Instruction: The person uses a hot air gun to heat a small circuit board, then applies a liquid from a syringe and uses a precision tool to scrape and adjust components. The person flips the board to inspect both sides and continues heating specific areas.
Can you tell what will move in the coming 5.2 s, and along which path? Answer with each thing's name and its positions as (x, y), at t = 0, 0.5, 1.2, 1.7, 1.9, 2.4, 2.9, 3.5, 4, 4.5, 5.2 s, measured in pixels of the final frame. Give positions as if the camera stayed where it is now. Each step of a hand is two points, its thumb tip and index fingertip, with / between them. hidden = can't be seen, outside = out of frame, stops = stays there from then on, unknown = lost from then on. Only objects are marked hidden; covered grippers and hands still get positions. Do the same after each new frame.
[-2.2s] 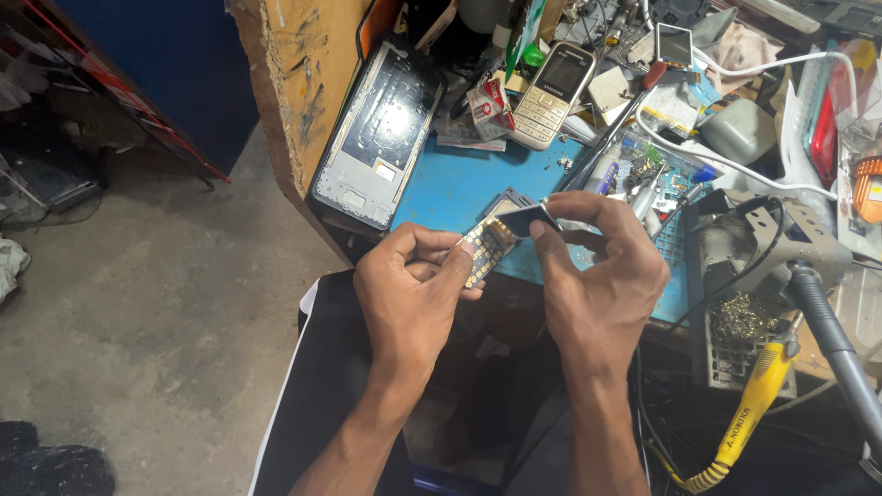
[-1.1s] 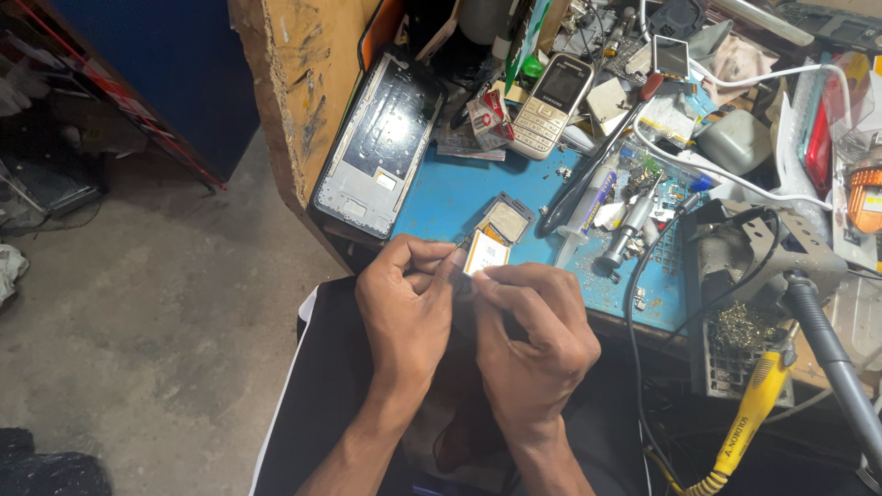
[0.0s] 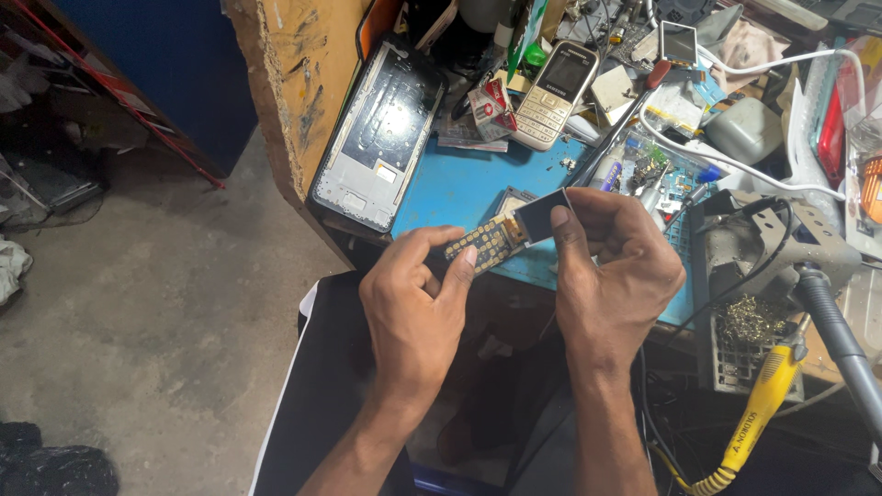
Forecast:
small phone circuit board with attached screen: (506, 234) (511, 239) (485, 237) (483, 235) (485, 234) (488, 240) (487, 234) (492, 242) (509, 244) (503, 240) (520, 222)
left hand: (471, 253)/(458, 235) (530, 254)/(515, 178) (506, 248)/(489, 213) (494, 250)/(501, 201) (494, 249)/(496, 203) (506, 245)/(487, 213) (507, 249)/(485, 201) (525, 265)/(489, 196) (507, 276)/(494, 210) (498, 267)/(487, 206) (513, 228)/(514, 190)
right hand: (558, 208)/(572, 196) (543, 223)/(557, 201) (516, 272)/(530, 234) (508, 277)/(523, 239) (509, 277)/(523, 246) (513, 271)/(525, 250) (514, 274)/(525, 242) (513, 246)/(527, 224) (541, 241)/(555, 228) (538, 247)/(553, 227) (550, 236)/(571, 220)

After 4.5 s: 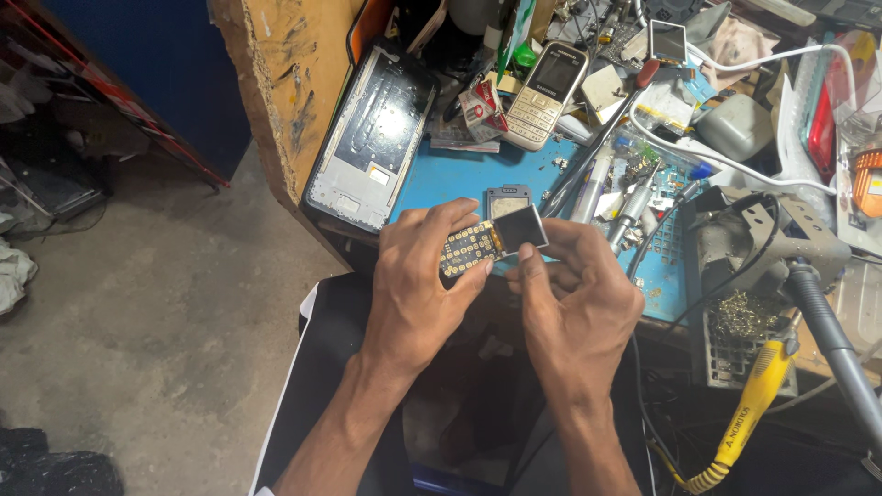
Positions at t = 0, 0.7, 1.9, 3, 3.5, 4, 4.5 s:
small phone circuit board with attached screen: (492, 240) (508, 221) (481, 217) (480, 214) (479, 215) (483, 219) (487, 219)
gray-handled soldering iron: (828, 331) (828, 331) (828, 331) (851, 365) (849, 395) (746, 205) (701, 231)
left hand: (488, 266)/(474, 205) (502, 227)/(501, 189) (490, 242)/(468, 179) (489, 241)/(462, 177) (493, 236)/(468, 173) (497, 238)/(471, 187) (501, 243)/(477, 189)
right hand: (527, 245)/(542, 225) (538, 235)/(560, 218) (557, 330)/(563, 305) (810, 342)/(850, 302) (862, 406)/(859, 380) (678, 171)/(680, 150) (628, 210)/(637, 206)

